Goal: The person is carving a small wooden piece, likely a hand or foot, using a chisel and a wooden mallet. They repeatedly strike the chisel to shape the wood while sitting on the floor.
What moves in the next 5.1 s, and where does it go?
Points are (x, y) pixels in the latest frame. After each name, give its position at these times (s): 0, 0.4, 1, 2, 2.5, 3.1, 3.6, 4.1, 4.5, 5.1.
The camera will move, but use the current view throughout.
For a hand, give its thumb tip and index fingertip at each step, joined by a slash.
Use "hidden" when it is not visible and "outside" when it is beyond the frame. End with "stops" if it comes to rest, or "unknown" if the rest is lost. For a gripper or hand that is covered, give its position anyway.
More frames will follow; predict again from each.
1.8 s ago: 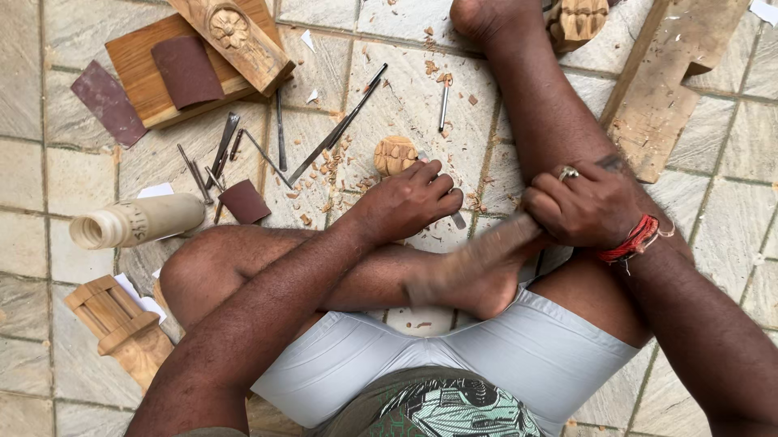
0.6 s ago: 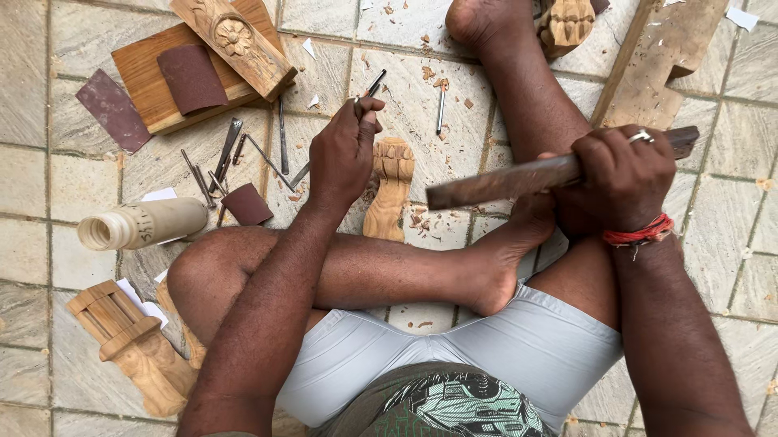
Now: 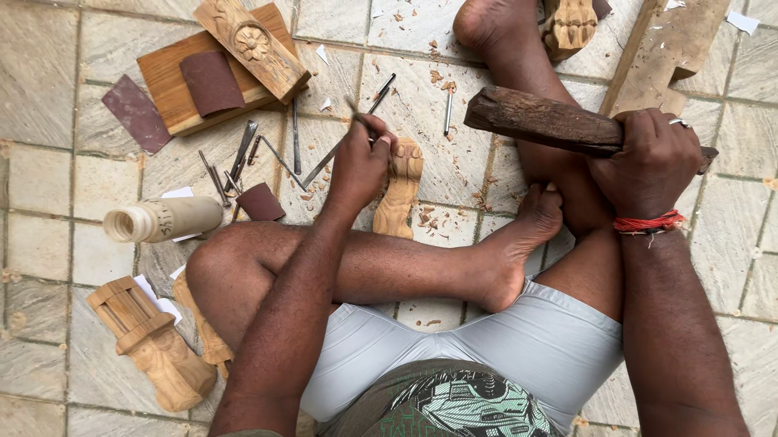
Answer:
dark wooden mallet stick: (583, 130) (586, 112) (530, 120) (509, 106) (544, 103) (534, 110) (496, 121) (492, 125) (496, 120) (515, 116)
flat steel chisel: (367, 125) (394, 118) (416, 97) (436, 106) (439, 110) (437, 111) (435, 119) (428, 125) stops
left hand: (388, 141)/(385, 131) (412, 135)/(404, 120) (418, 125)/(416, 106) (426, 135)/(428, 125) (424, 135)/(427, 125) (423, 136)/(428, 127) (424, 135)/(425, 129) stops
right hand: (595, 133)/(622, 144) (586, 137)/(620, 136) (505, 169)/(552, 107) (499, 156)/(530, 87) (519, 124)/(574, 64) (515, 144)/(568, 83) (497, 181)/(527, 117) (493, 183)/(528, 121) (493, 177)/(531, 114) (497, 167)/(545, 106)

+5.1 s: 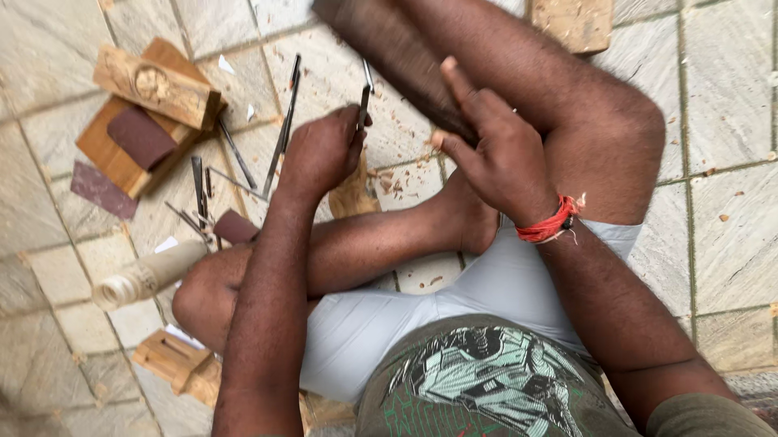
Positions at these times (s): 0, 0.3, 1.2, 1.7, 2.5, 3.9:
dark wooden mallet stick: (425, 83) (434, 81) (445, 84) (460, 111) (432, 114) (413, 246)
flat steel chisel: (362, 112) (362, 104) (357, 109) (315, 154) (325, 171) (359, 192)
left hand: (362, 132)/(361, 122) (360, 130)/(359, 126) (356, 137)/(352, 133) (330, 147)/(327, 147) (337, 159)/(336, 150) (356, 199)/(355, 196)
right hand: (431, 141)/(451, 61) (434, 125)/(452, 46) (452, 134)/(464, 63) (451, 149)/(471, 87) (425, 163)/(449, 79) (437, 234)/(421, 208)

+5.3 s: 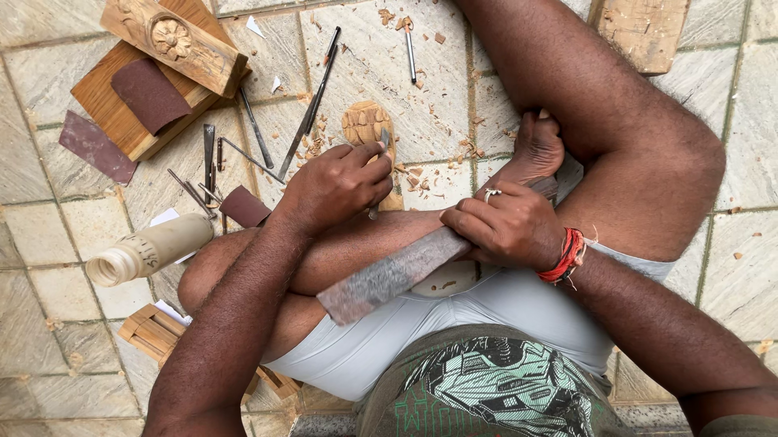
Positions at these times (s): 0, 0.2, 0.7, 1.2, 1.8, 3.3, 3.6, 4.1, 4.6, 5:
dark wooden mallet stick: (432, 251) (440, 218) (439, 229) (445, 213) (441, 234) (441, 235) (443, 232) (442, 217) (445, 230) (576, 83)
flat steel chisel: (381, 170) (383, 164) (386, 163) (383, 165) (380, 173) (386, 166) (388, 167) (389, 168) (367, 140) (348, 117)
left hand: (376, 178)/(373, 177) (381, 180)/(378, 177) (380, 171)/(379, 173) (382, 157)/(384, 159) (375, 188)/(378, 178) (382, 186)/(377, 183) (382, 185)/(381, 180) (386, 175)/(385, 175) (380, 145)/(391, 145) (366, 121)/(346, 107)
right hand: (459, 238)/(451, 211) (459, 216)/(462, 194) (447, 232)/(463, 204) (464, 210)/(474, 197) (469, 228)/(465, 206) (467, 227)/(469, 207) (469, 224)/(468, 206) (456, 222)/(477, 206) (477, 215)/(481, 199) (526, 120)/(544, 92)

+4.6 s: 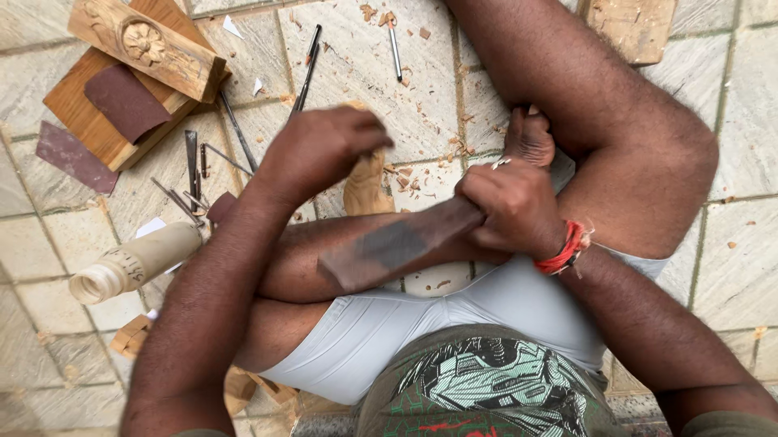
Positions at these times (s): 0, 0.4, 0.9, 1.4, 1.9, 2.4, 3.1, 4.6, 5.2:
dark wooden mallet stick: (438, 226) (565, 78) (513, 91) (477, 18) (486, 10) (474, 17) (500, 12) (470, 21) (487, 47)
flat steel chisel: (358, 136) (338, 112) (351, 63) (374, 60) (381, 59) (384, 59) stops
left hand: (372, 140)/(383, 141) (357, 116)/(337, 103) (377, 81)/(361, 57) (391, 77)/(378, 58) (395, 78)/(385, 60) (396, 78)/(388, 60) (398, 80)/(390, 64) (398, 88)/(388, 70) (393, 88)/(389, 73)
right hand: (469, 210)/(473, 194) (517, 114)/(534, 87) (491, 147)/(509, 82) (467, 51)/(468, 7) (483, 35)/(471, 6) (492, 45)/(487, 8) (520, 47)/(512, 14) (477, 68)/(479, 21) (473, 89)/outside

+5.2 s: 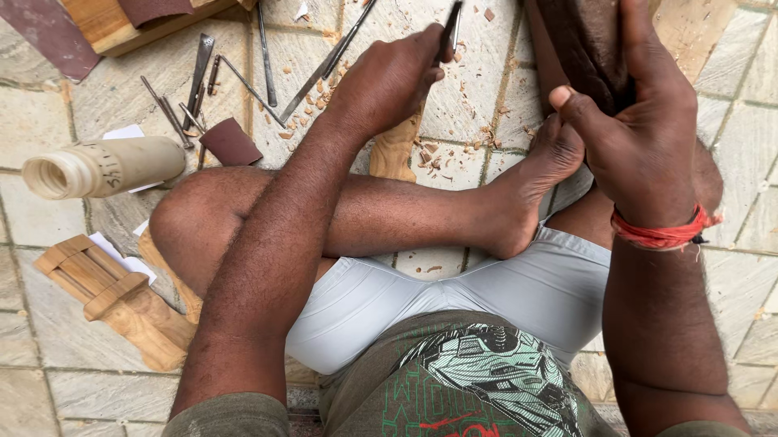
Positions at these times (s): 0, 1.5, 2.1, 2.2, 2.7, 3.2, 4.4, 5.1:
dark wooden mallet stick: (596, 61) (559, 77) (548, 78) (519, 79) (543, 78) (545, 75) (588, 66) (550, 51)
flat steel chisel: (446, 39) (437, 53) (437, 60) (438, 66) (443, 66) (441, 58) (412, 28) (421, 38)
left hand: (440, 71)/(440, 54) (437, 79)/(431, 63) (438, 85)/(432, 68) (438, 84)/(432, 71) (439, 86)/(429, 78) (435, 88)/(430, 75) (426, 52)/(422, 28) (428, 63)/(424, 42)
right hand: (558, 98)/(621, 1) (530, 130)/(596, 60) (520, 131)/(583, 61) (524, 140)/(562, 69) (529, 134)/(592, 64) (526, 128)/(593, 50) (546, 102)/(603, 28) (530, 92)/(564, 29)

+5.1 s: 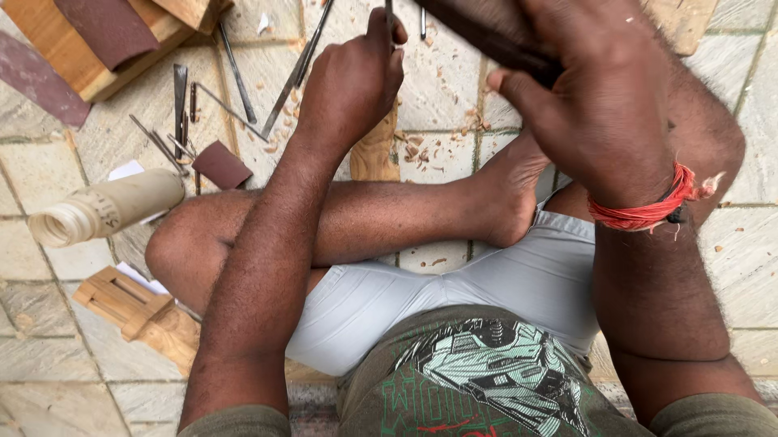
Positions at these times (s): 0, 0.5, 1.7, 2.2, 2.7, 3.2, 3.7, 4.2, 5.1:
dark wooden mallet stick: (504, 30) (481, 29) (520, 36) (514, 55) (505, 33) (521, 57) (492, 50) (504, 54) (510, 49)
flat steel chisel: (389, 27) (405, 38) (456, 63) (456, 72) (454, 63) (291, 117) (299, 85) stops
left hand: (400, 53)/(390, 31) (402, 55)/(391, 26) (409, 70)/(391, 61) (410, 67)/(389, 65) (411, 74)/(400, 60) (285, 99)/(281, 90) (226, 26)/(234, 25) (191, 45)/(189, 53) (327, 43)/(310, 42)
right hand: (493, 78)/(512, 4) (498, 98)/outside (524, 102)/(566, 18) (519, 105)/(551, 5) (511, 105)/(555, 6) (505, 98)/(508, 39) (473, 77)/(478, 32) (488, 68)/(487, 41) (487, 63)/(497, 32)

